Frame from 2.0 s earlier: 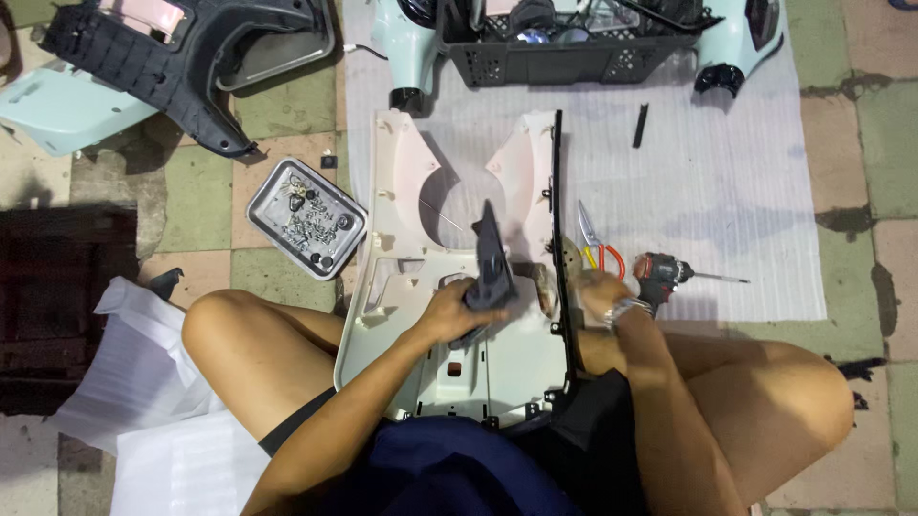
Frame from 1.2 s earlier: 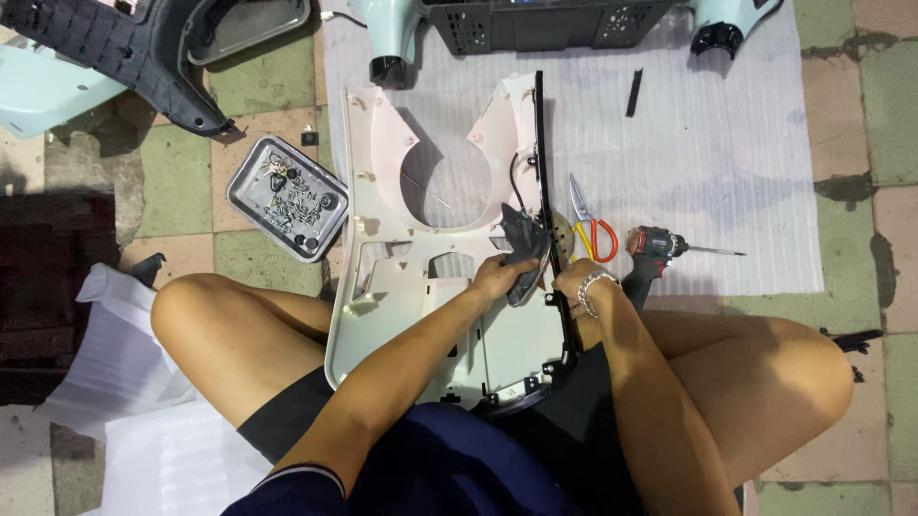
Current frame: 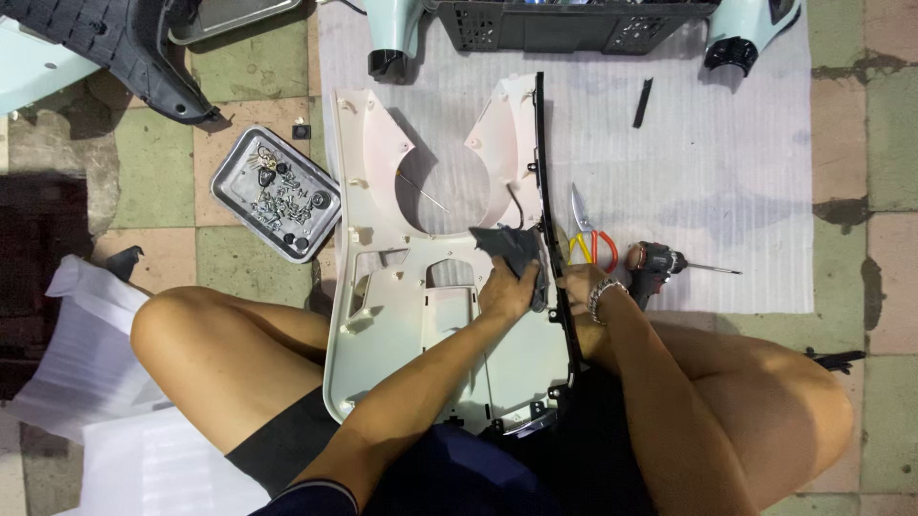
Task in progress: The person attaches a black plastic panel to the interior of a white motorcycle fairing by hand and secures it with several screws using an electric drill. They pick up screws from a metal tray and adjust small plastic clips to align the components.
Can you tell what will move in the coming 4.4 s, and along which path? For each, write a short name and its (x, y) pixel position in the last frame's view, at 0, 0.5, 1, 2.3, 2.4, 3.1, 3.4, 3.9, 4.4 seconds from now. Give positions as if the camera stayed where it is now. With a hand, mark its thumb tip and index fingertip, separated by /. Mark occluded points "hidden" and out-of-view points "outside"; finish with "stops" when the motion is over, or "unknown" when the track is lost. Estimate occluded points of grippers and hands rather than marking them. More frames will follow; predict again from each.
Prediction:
white motorcycle fairing: (445, 265) (448, 267) (444, 270) (418, 198) (418, 198) (418, 198) (418, 198) (474, 256) (467, 251)
black plastic panel with wire: (516, 255) (522, 263) (517, 265) outside outside outside outside stops
black plastic panel with wire: hidden hidden hidden outside outside outside (560, 79) (444, 257) (486, 261)
left hand: (535, 263)/(500, 263) (549, 276)/(506, 265) (543, 276)/(512, 272) (512, 7)/outside (513, 6)/outside outside (518, 150)/(476, 72) (446, 274)/(463, 283) (488, 252)/(503, 277)
right hand: (556, 281)/(552, 281) (563, 282)/(560, 290) (557, 267)/(554, 288) outside outside outside (611, 97)/(617, 47) (579, 264)/(597, 236) (576, 277)/(581, 264)

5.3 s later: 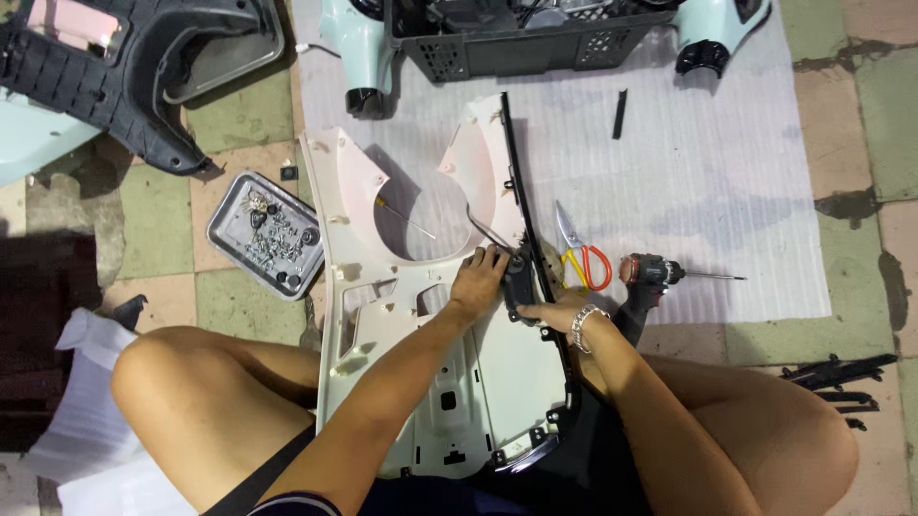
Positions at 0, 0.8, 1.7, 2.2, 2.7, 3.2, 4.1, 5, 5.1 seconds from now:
white motorcycle fairing: (435, 294) (433, 294) (444, 302) (444, 279) (436, 264) (442, 280) (447, 280) (439, 283) (439, 283)
black plastic panel with wire: (519, 284) (523, 275) (517, 267) (517, 237) (513, 223) (499, 244) (518, 274) stops
red and black cordless drill: (647, 280) (647, 280) (647, 280) (647, 280) (647, 280) (647, 280) (654, 286) (377, 359) (372, 346)
metal tray of screws: (265, 234) (265, 234) (265, 234) (265, 234) (265, 234) (265, 234) (265, 234) (265, 234) (206, 269)
left hand: (498, 289)/(502, 254) (497, 278)/(507, 246) (467, 252)/(458, 231) (467, 223)/(463, 213) (473, 225)/(463, 195) (480, 240)/(457, 210) (390, 305)/(386, 281) (338, 308)/(335, 302) (342, 309)/(339, 301)
right hand: (517, 311)/(543, 308) (526, 314)/(544, 299) (530, 305)/(558, 294) (524, 268)/(551, 264) (515, 247)/(546, 235) (503, 259)/(528, 246) (627, 280)/(658, 293) (398, 387)/(392, 371) (400, 380)/(398, 367)

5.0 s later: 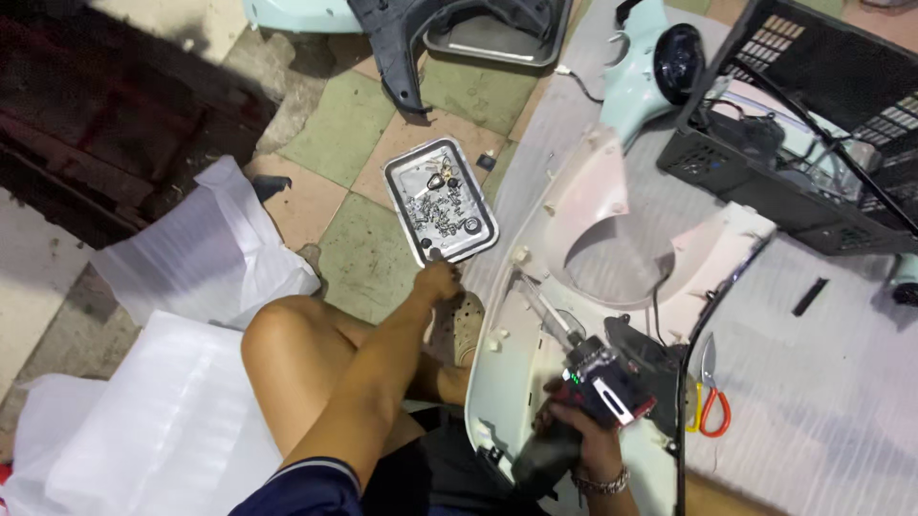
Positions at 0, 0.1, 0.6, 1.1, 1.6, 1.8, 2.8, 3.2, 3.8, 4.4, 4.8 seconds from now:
white motorcycle fairing: (581, 330) (581, 330) (581, 330) (581, 330) (581, 330) (581, 330) (581, 330) (581, 330) (581, 330) (581, 330) (550, 316)
black plastic panel with wire: (653, 361) (653, 361) (653, 361) (653, 361) (653, 361) (653, 361) (653, 361) (653, 361) (653, 361) (614, 366) (608, 370)
red and black cordless drill: (600, 390) (592, 370) (588, 361) (587, 355) (603, 349) (648, 371) outside outside outside outside (841, 413)
small metal screw: hidden hidden hidden hidden hidden (446, 194) (604, 301) (586, 303) (661, 322) (731, 340) (679, 346)
left hand: (462, 278)/(457, 269) (465, 280)/(461, 271) (472, 286)/(458, 268) (445, 235)/(446, 233) (450, 230)/(447, 230) (458, 205)/(450, 204) (597, 291)/(601, 295) (585, 290)/(584, 302) (626, 282)/(640, 296) (652, 361)/(641, 336) (642, 357)/(638, 346)
right hand: (556, 410)/(551, 389) (559, 403)/(554, 387) (559, 397)/(547, 380) (561, 402)/(551, 384) (568, 404)/(560, 385) (596, 419)/(588, 397) (642, 496)/(636, 468) (649, 499)/(644, 473) (692, 512)/(689, 492) (832, 499)/(829, 475) (762, 453)/(754, 450)

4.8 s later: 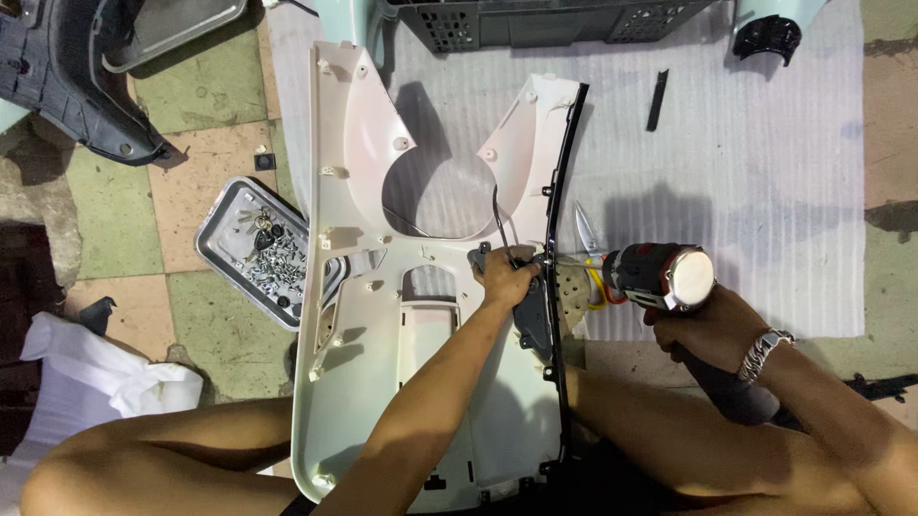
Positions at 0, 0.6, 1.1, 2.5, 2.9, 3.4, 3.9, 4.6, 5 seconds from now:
red and black cordless drill: (666, 280) (645, 276) (626, 285) (607, 290) (629, 261) (466, 359) (459, 374) (480, 383) (524, 399)
left hand: (539, 268)/(532, 258) (541, 272)/(535, 261) (538, 272)/(532, 263) (531, 282)/(527, 272) (520, 271)/(499, 257) (259, 274)/(266, 281) (284, 283)/(290, 279) (277, 260)/(281, 257) (277, 281)/(285, 269)
right hand: (653, 329)/(651, 324) (639, 322)/(640, 320) (632, 324)/(643, 319) (637, 307)/(615, 281) (672, 291)/(646, 254) (438, 404)/(456, 378) (432, 416)/(446, 392) (452, 427)/(469, 390) (481, 444)/(486, 411)

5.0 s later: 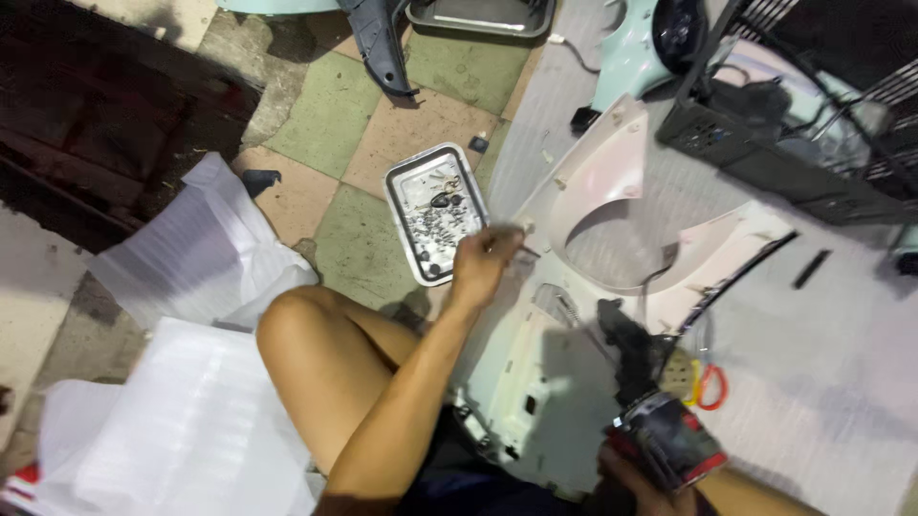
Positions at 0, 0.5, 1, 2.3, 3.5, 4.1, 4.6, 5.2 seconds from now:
red and black cordless drill: (664, 439) (709, 498) (698, 496) (693, 339) (688, 312) (693, 335) (584, 367) (594, 384)
small metal screw: (516, 241) (571, 328) (588, 327) (641, 310) hidden hidden hidden hidden
left hand: (514, 243)/(518, 237) (563, 323)/(577, 329) (582, 317)/(597, 328) (566, 412)/(560, 348) (563, 413)/(559, 351) (573, 396)/(560, 352) (414, 228)/(412, 235) (434, 230)/(441, 227)
right hand: (604, 458)/(613, 434) outside/(649, 489) (646, 514)/(655, 487) (664, 362)/(661, 364) (683, 357)/(689, 357) (675, 371)/(675, 360) (545, 397)/(550, 383) (555, 413)/(563, 392)

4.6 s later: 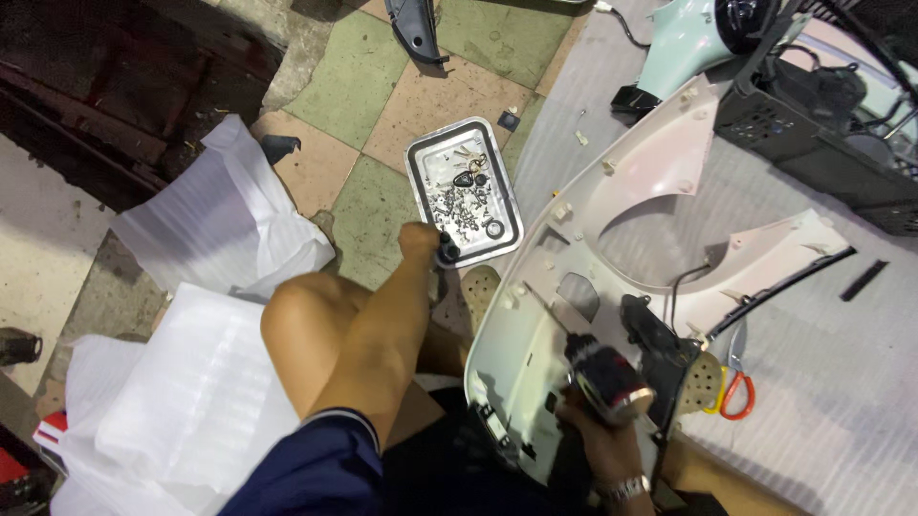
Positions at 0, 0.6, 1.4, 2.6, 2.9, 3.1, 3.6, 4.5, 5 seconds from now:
red and black cordless drill: (608, 383) (616, 401) (715, 494) (786, 510) (756, 407) (735, 395) (725, 384) stops
small metal screw: hidden hidden (577, 262) (670, 356) (663, 349) (656, 347) (658, 346) (655, 345) hidden
left hand: (433, 215)/(431, 221) (454, 218)/(462, 215) (573, 257)/(575, 249) (650, 343)/(666, 352) (622, 437)/(618, 410) (615, 434)/(621, 404) stops
right hand: (563, 411)/(569, 396) (572, 428)/(581, 406) (638, 507)/(650, 478) outside/(715, 508) (714, 436)/(713, 431) (696, 423)/(699, 420) (691, 421)/(694, 413) (687, 418)/(697, 406) (722, 431)/(730, 409)

